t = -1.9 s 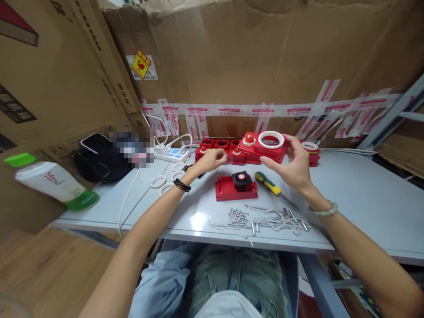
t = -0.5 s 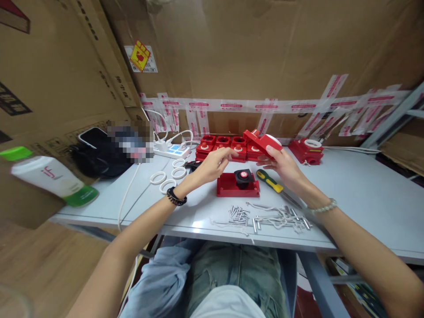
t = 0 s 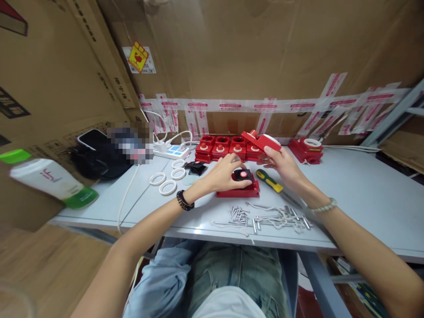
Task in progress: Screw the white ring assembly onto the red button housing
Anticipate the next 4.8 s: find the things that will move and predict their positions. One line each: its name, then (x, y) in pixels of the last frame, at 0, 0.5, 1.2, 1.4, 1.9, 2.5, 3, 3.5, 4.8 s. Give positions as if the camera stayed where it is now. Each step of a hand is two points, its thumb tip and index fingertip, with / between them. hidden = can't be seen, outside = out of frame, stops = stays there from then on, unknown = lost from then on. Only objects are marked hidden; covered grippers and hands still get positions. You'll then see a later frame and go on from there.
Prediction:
red housing cover with white ring: (262, 143) (262, 143) (264, 142) (264, 141) (263, 141) (262, 143) (253, 149) (238, 171) (239, 177)
left hand: (250, 183)/(246, 171) (242, 164)/(247, 154) (231, 157)/(243, 157) (243, 170)/(248, 155) (251, 181)/(250, 170) (252, 182)/(251, 171) (230, 156)/(227, 148) (243, 183)/(242, 159) (243, 191)/(244, 168)
right hand: (263, 146)/(261, 148) (263, 146)/(263, 147) (265, 145)/(268, 146) (266, 144)/(268, 146) (265, 145)/(270, 145) (264, 147)/(270, 147) (255, 160)/(264, 147) (245, 188)/(243, 156) (247, 188)/(242, 178)

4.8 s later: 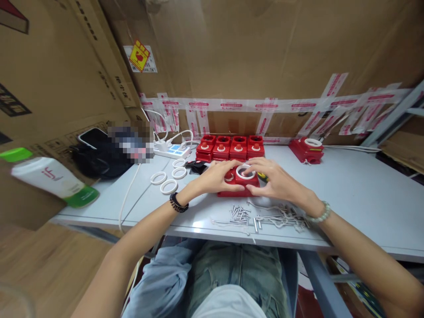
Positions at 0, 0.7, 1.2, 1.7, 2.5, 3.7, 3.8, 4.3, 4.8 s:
green and yellow screwdriver: (265, 178) (265, 178) (265, 178) (265, 178) (295, 157) (296, 158) (299, 153) (288, 151) (287, 150)
small silver screw: hidden hidden hidden hidden hidden (257, 183) (259, 177) (255, 168) (254, 168)
right hand: (248, 187)/(243, 177) (249, 188)/(243, 179) (249, 190)/(245, 171) (264, 165)/(266, 161) (282, 144)/(295, 149) (284, 143)/(295, 151) (290, 139)/(299, 147) (280, 138)/(288, 144) (278, 138)/(286, 146)

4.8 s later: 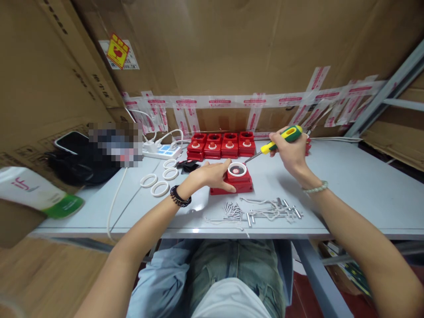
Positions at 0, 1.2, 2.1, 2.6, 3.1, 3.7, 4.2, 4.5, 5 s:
green and yellow screwdriver: (274, 144) (256, 139) (248, 139) (250, 140) (251, 140) (247, 142) (256, 137) (251, 142) (248, 140)
right hand: (266, 132)/(275, 140) (248, 134)/(253, 130) (248, 133)/(241, 114) (248, 132)/(245, 115) (243, 132)/(243, 118) (238, 139)/(238, 123) (251, 127)/(255, 117) (245, 133)/(246, 124) (240, 131)/(242, 121)

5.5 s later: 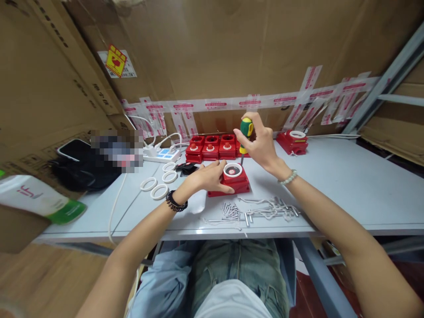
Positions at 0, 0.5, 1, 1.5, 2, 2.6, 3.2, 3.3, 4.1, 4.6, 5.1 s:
left hand: (235, 192)/(226, 171) (239, 185)/(230, 165) (243, 184)/(237, 167) (243, 187)/(236, 171) (241, 187)/(231, 175) (240, 188)/(232, 173) (240, 188)/(233, 172) (240, 188)/(232, 172) stops
right hand: (236, 132)/(240, 123) (235, 133)/(239, 124) (236, 134)/(237, 123) (237, 134)/(239, 123) (239, 139)/(232, 121) (236, 133)/(234, 121) (234, 131)/(238, 125) (237, 130)/(240, 124) (239, 128)/(242, 123) (233, 133)/(235, 129) (233, 132)/(233, 125)

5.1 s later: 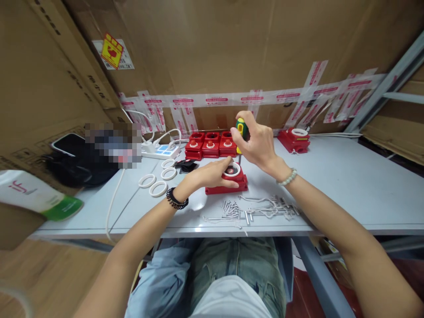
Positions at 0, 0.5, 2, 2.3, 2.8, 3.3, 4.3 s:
right hand: (234, 129)/(235, 121) (239, 128)/(235, 114) (240, 134)/(236, 115) (233, 135)/(237, 119) (237, 139)/(234, 117) (241, 141)/(237, 121) (232, 134)/(238, 120)

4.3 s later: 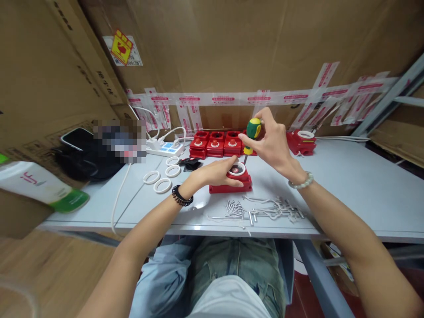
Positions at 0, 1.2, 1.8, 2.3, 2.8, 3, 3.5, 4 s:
green and yellow screwdriver: (250, 140) (253, 139) (253, 141) (255, 165) (252, 163) (251, 164) (251, 161) (261, 152)
left hand: (244, 186)/(237, 169) (240, 189)/(236, 165) (239, 189)/(237, 165) (239, 188)/(238, 164) (232, 187)/(233, 162) (227, 189)/(230, 162) (202, 181)/(215, 158) (219, 188)/(223, 154)
right hand: (240, 134)/(246, 120) (245, 134)/(252, 117) (241, 137)/(251, 126) (244, 155)/(258, 143) (241, 157)/(254, 145) (241, 158)/(254, 146) (241, 153)/(253, 144) (252, 141)/(263, 134)

